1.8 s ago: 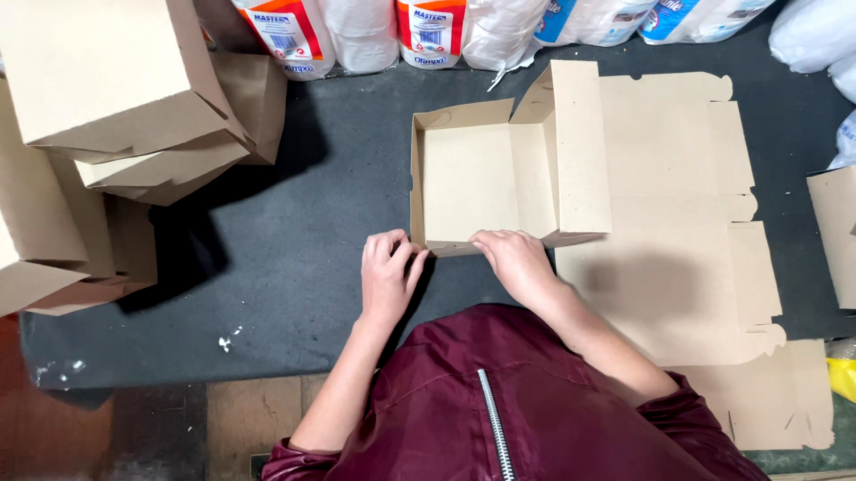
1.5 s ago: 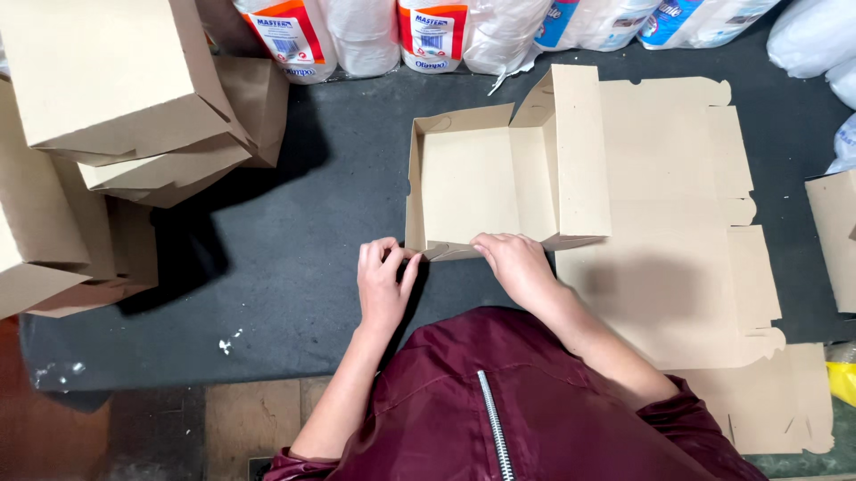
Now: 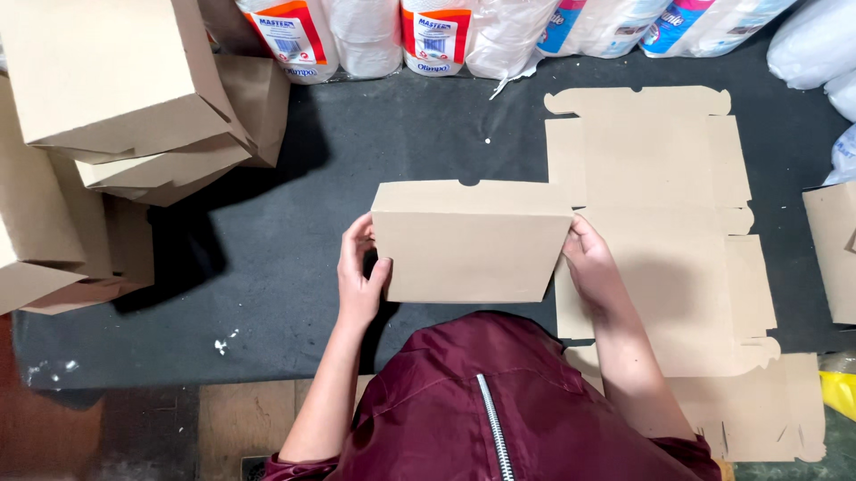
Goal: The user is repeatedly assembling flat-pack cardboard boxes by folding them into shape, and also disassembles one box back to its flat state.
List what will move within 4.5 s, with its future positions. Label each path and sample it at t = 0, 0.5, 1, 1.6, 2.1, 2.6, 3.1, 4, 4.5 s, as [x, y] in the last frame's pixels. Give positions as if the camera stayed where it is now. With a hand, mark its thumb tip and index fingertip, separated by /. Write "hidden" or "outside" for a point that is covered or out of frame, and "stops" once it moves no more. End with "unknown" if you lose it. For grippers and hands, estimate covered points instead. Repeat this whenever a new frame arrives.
brown cardboard box: [471, 243] [467, 244] [466, 248] [418, 206] [89, 71] [112, 73] stops
brown fold-up cardboard box: [654, 231] [654, 231] [654, 231] [654, 231] [654, 231] [654, 231] [654, 231] [685, 232] [652, 230]
left hand: [385, 268]/[367, 214] [390, 238]/[374, 220] [397, 239]/[389, 237] [334, 235]/[344, 212] [52, 169]/[94, 121] [159, 182]/[197, 183] [283, 194]/[299, 194] [321, 199]/[336, 198] [320, 204]/[336, 203]
right hand: [558, 236]/[546, 219] [538, 222]/[541, 205] [534, 220]/[534, 215] [592, 226]/[575, 191] [714, 239]/[698, 217] [707, 287]/[748, 286] [738, 277]/[769, 295] [828, 258]/[839, 263] [722, 272]/[757, 278]

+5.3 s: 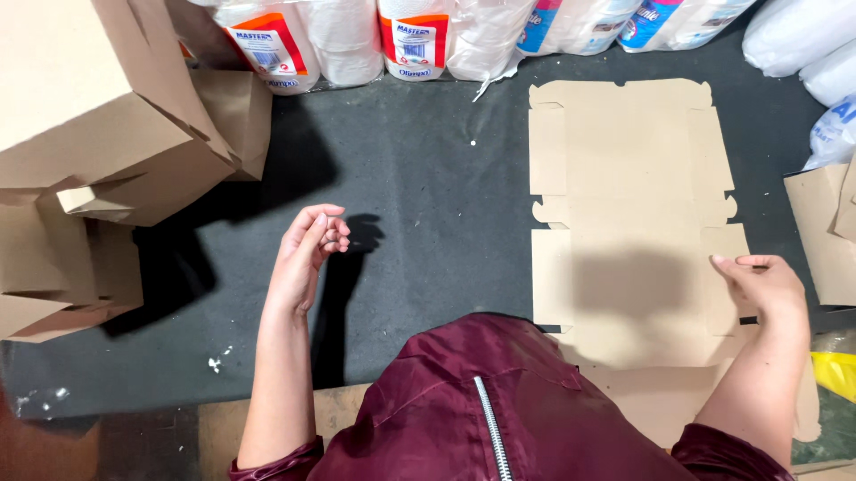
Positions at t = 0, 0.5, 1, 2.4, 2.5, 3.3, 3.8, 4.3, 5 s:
brown fold-up cardboard box: [635, 220] [635, 227] [788, 139] [479, 208] [470, 203] [439, 204] stops
left hand: [324, 217]/[339, 213] [344, 222]/[358, 220] [398, 227]/[412, 216] [355, 300]/[296, 264] [358, 294]/[306, 263] [480, 250]/[489, 248] [516, 256]/[514, 258] [527, 252]/[522, 258] [474, 262]/[467, 242]
right hand: [717, 259]/[741, 268] [726, 265]/[737, 270] [763, 212]/[764, 209] [544, 293]/[544, 292] [537, 286]/[534, 287] [604, 271]/[595, 257] [573, 270]/[576, 265] [570, 261]/[576, 260] [536, 265]/[548, 261]

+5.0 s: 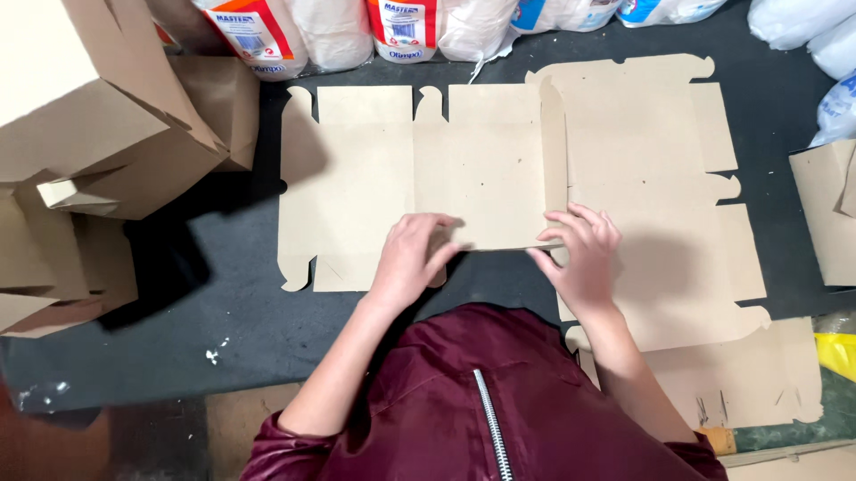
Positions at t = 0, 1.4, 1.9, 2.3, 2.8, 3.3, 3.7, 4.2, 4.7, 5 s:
brown fold-up cardboard box: [428, 186] [435, 180] [435, 180] [438, 180] [438, 177] [473, 180] [477, 168] stops
left hand: [465, 246]/[459, 226] [457, 246]/[447, 241] [453, 248]/[444, 248] [461, 240]/[457, 247] [482, 234]/[480, 241] [445, 302]/[465, 259] [411, 280]/[406, 254] [368, 275]/[368, 274] [399, 263]/[388, 269] [391, 263]/[378, 262]
right hand: [530, 248]/[542, 243] [503, 235]/[511, 237] [503, 236]/[506, 237] [504, 236]/[508, 241] [497, 239]/[505, 239] [530, 239]/[538, 238] [451, 264]/[447, 257] [451, 249]/[445, 249] stops

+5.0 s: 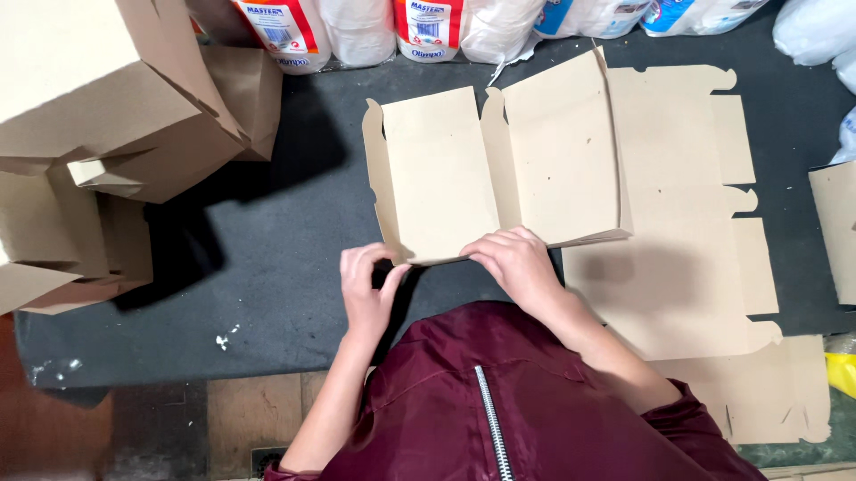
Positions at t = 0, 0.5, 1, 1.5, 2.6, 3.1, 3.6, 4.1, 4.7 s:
brown fold-up cardboard box: [495, 166] [431, 217] [463, 184] [475, 200] [481, 175] [490, 176] [492, 177] [488, 175] [482, 173]
left hand: [407, 261]/[394, 259] [317, 216]/[291, 186] [313, 233]/[311, 239] [500, 320]/[496, 320] [506, 251]/[498, 253] [504, 244]/[499, 249] [512, 252]/[504, 255] [511, 253]/[503, 255] [479, 311]/[492, 247]
right hand: [471, 254]/[464, 256] [490, 291]/[480, 303] [636, 166]/[599, 195] [645, 182]/[655, 159] [562, 271]/[558, 251] [594, 268]/[599, 263] [580, 257]/[585, 253] [554, 259]/[570, 264] [580, 249]/[596, 249]

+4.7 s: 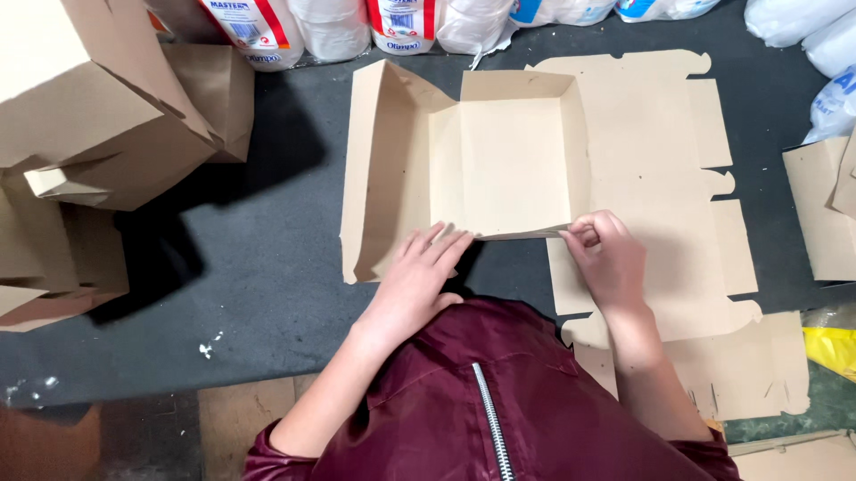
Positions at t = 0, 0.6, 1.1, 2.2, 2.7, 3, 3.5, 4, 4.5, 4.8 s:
brown fold-up cardboard box: [461, 163] [450, 171] [465, 138] [468, 143] [458, 138] stops
left hand: [464, 303]/[474, 237] [389, 282]/[405, 247] [413, 248]/[419, 250] [433, 239]/[431, 240] [432, 245]/[430, 244] [428, 244]/[433, 235] [357, 281]/[366, 270] [362, 255]/[358, 258] [357, 255]/[352, 260] [373, 257]/[369, 263]
right hand: [563, 236]/[578, 235] [455, 263]/[437, 252] [488, 243]/[479, 243] [470, 231]/[471, 232] [448, 232]/[453, 239] [455, 229]/[463, 238] [442, 238]/[447, 238] stops

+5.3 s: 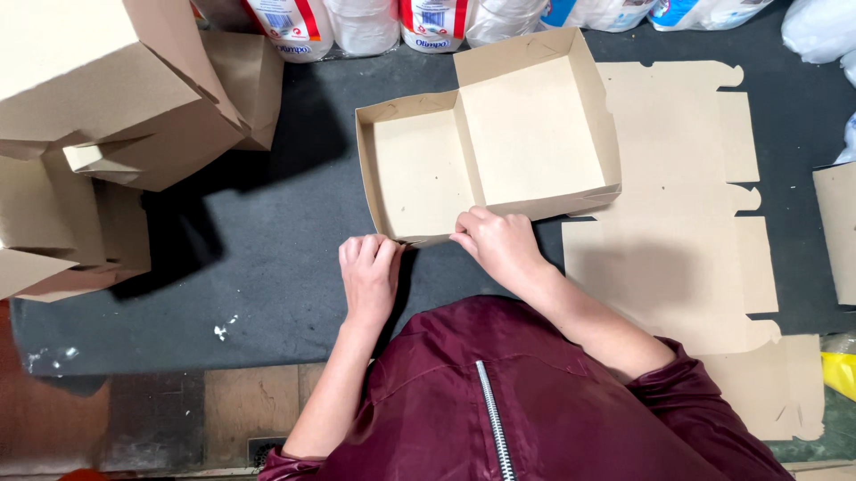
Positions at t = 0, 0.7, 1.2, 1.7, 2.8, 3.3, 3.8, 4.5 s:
brown fold-up cardboard box: [484, 139] [485, 137] [473, 169] [473, 173] [486, 243] [481, 246] [481, 235] [473, 193]
left hand: [401, 243]/[395, 256] [406, 253]/[399, 249] [447, 258]/[447, 240] [394, 160]/[371, 137] [395, 245]/[400, 203] [383, 259]/[389, 217] [406, 270]/[381, 230] [398, 240]/[378, 213]
right hand: [457, 236]/[466, 238] [465, 239]/[472, 236] [529, 211]/[538, 208] [542, 216]/[539, 210] [565, 226]/[574, 198] [568, 237]/[570, 208] [576, 231]/[553, 216] [558, 219]/[566, 189]

